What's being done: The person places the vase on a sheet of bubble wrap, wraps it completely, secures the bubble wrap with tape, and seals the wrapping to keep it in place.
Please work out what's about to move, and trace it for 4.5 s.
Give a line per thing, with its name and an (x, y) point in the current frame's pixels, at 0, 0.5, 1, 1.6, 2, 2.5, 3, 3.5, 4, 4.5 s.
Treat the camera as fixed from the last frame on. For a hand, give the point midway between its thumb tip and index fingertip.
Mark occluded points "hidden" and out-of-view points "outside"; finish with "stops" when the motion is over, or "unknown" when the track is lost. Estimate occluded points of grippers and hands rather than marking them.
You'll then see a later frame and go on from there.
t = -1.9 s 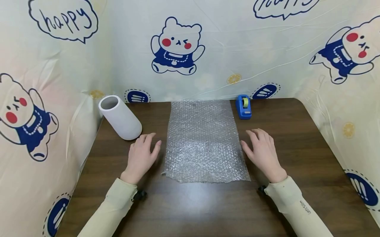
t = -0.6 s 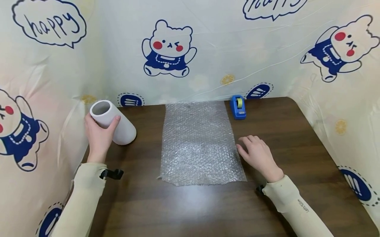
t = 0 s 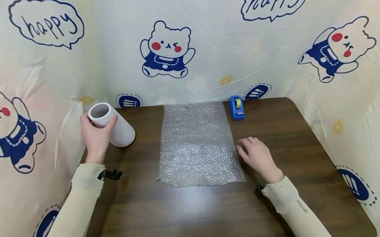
white ceramic vase: (113, 125) (121, 128) (141, 128) (176, 134) (189, 138) (190, 137) (192, 138) (198, 138) (201, 147) (201, 157)
left hand: (97, 113) (106, 117) (126, 117) (164, 122) (175, 124) (175, 124) (171, 125) (165, 126) (181, 146) (182, 157)
right hand: (234, 145) (230, 147) (222, 146) (201, 142) (197, 144) (197, 145) (199, 146) (207, 145) (211, 149) (212, 158)

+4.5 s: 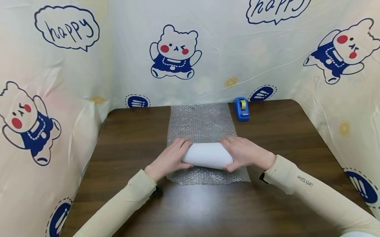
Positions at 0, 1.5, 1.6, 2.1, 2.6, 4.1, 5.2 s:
left hand: (188, 155) (188, 162) (188, 163) (189, 161) (184, 180) (184, 177) (185, 171)
right hand: (217, 156) (216, 162) (216, 162) (216, 161) (216, 161) (216, 161) (206, 168)

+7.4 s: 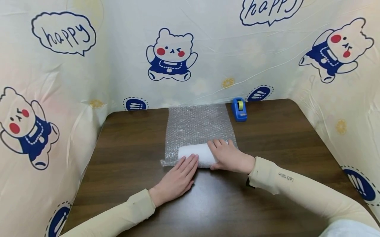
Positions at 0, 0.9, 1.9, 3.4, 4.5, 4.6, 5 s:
left hand: (190, 172) (193, 159) (193, 163) (194, 157) (195, 159) (195, 158) (195, 154)
right hand: (204, 156) (203, 159) (204, 160) (199, 165) (201, 162) stops

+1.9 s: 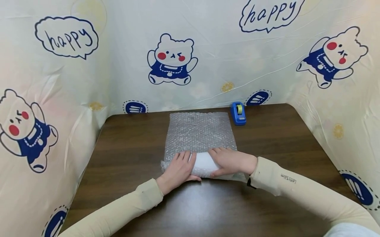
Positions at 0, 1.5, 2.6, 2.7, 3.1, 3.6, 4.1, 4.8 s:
left hand: (193, 167) (193, 161) (195, 162) (195, 161) (195, 157) (191, 152) (191, 155) (192, 161)

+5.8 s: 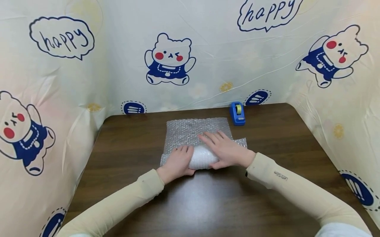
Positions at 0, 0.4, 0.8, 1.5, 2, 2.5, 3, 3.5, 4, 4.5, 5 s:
right hand: (198, 152) (201, 159) (206, 161) (206, 160) (205, 158) (204, 156) (207, 156) (205, 156) (202, 160) (201, 159) (201, 156)

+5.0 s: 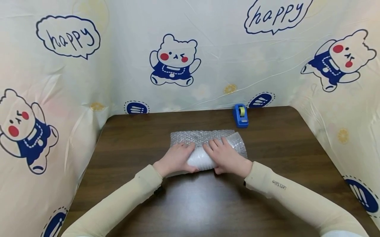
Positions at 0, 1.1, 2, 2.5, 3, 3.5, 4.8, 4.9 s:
white ceramic vase: (205, 157) (205, 155) (205, 157) (206, 160) (205, 157) (204, 154) (203, 150) (203, 151)

